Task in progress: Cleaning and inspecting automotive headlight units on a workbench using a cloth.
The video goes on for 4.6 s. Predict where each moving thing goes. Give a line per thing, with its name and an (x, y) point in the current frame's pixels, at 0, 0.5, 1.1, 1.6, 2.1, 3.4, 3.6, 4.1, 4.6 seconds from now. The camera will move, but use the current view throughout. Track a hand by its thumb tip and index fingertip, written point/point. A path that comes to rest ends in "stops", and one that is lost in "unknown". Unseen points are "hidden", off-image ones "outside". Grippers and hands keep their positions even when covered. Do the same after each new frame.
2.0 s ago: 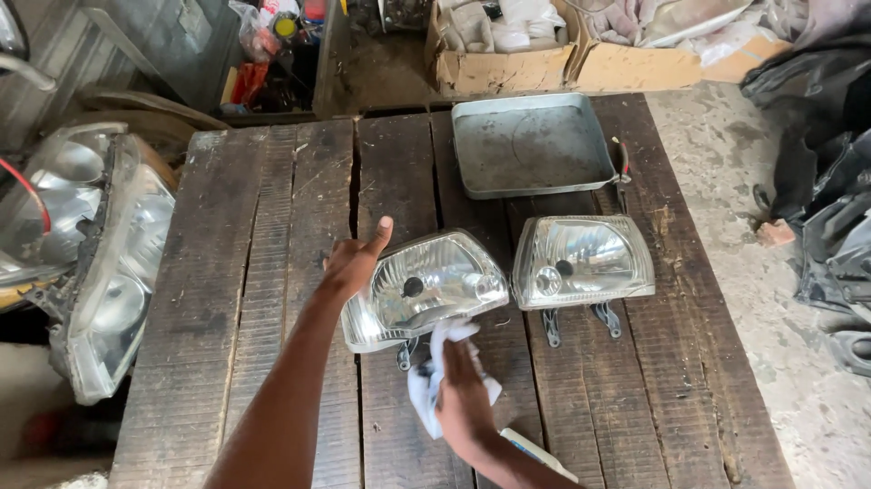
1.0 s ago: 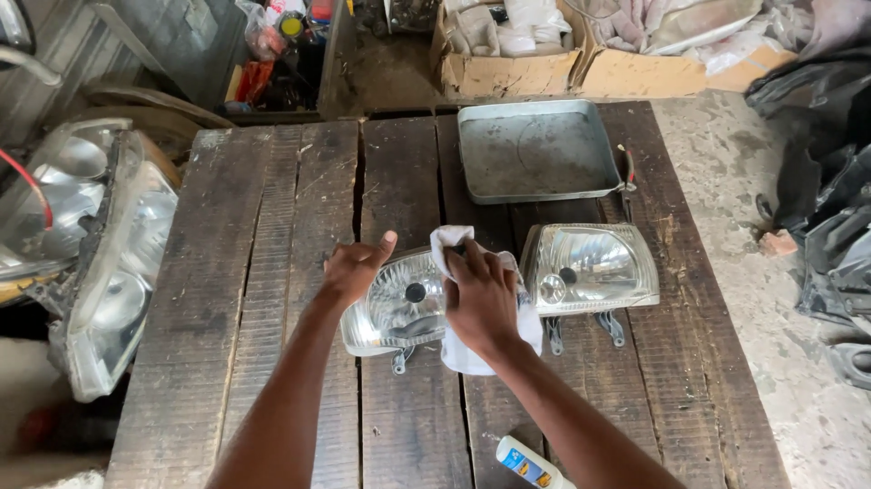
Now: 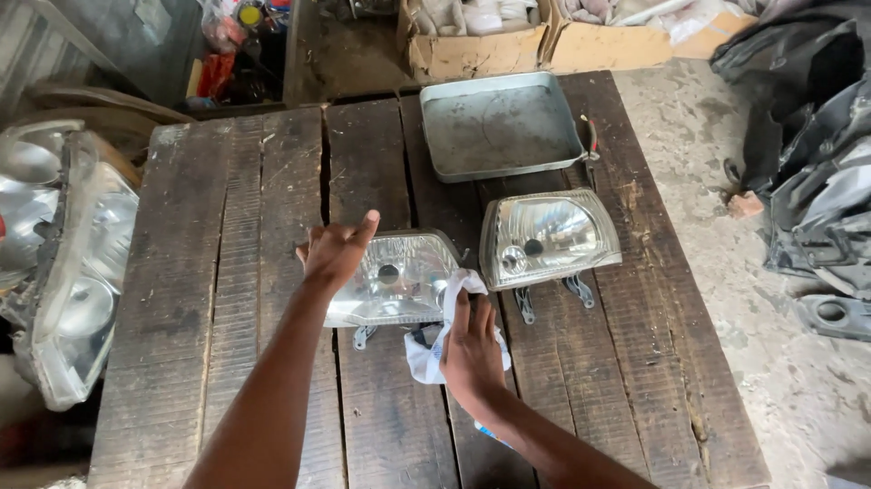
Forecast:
white cloth with blue stripes: (449, 340) (454, 410) (553, 414) (565, 381) stops
small white bottle with blue label: (493, 435) (493, 435) (493, 435) (493, 435) (518, 447) (518, 360) (552, 385) stops
left hand: (373, 214)/(368, 255) (377, 216)/(361, 261) (428, 289)/(377, 233) (416, 303)/(366, 239) (417, 292)/(372, 235) (420, 288)/(378, 236) (419, 290)/(379, 235) (446, 306)/(404, 228) (460, 306)/(408, 237)
right hand: (454, 331)/(461, 289) (463, 355)/(455, 328) (534, 356)/(522, 332) (594, 314)/(601, 291) (495, 445)/(498, 411) (476, 360)/(488, 326) (491, 367)/(498, 326) (519, 331)/(512, 324) (564, 265)/(557, 255)

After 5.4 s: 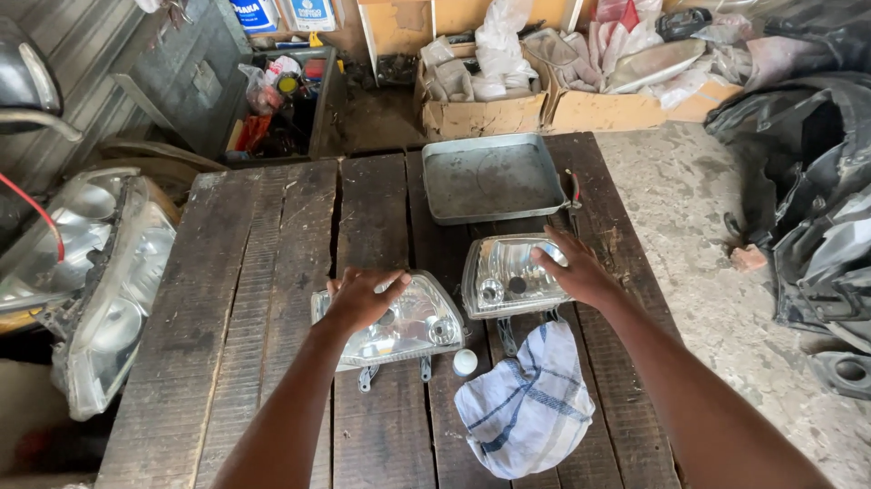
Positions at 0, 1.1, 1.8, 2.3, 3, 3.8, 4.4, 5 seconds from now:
yellowish headlight unit with mounting brackets: (520, 274) (529, 294) (529, 295) (527, 295) (531, 300) (540, 302) (544, 307) (539, 295)
left hand: (409, 274)/(404, 274) (411, 319)/(385, 262) (413, 304)/(392, 272) (402, 296)/(390, 275) (340, 284)/(319, 311) (323, 288)/(329, 311) (396, 322)/(363, 271) (307, 287)/(329, 327)
right hand: (533, 251)/(546, 228) (556, 316)/(585, 259) (557, 280)/(585, 269) (529, 254)/(550, 236) (558, 252)/(575, 267) (573, 240)/(584, 257) (582, 253)/(594, 267) (577, 245)/(596, 268)

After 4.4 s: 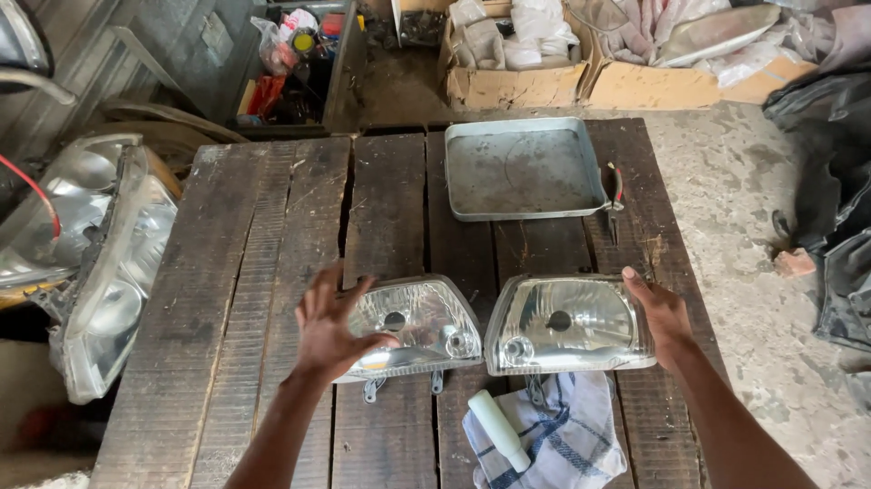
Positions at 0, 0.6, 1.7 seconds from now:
clear headlight unit with mounting brackets: (406, 327) (396, 319) (369, 297)
yellowish headlight unit with mounting brackets: (570, 323) (569, 316) (581, 285)
left hand: (404, 343)/(371, 279) (309, 289)/(331, 333) (326, 286)/(308, 303)
right hand: (625, 273)/(634, 285) (625, 271)/(639, 291) (651, 246)/(641, 259)

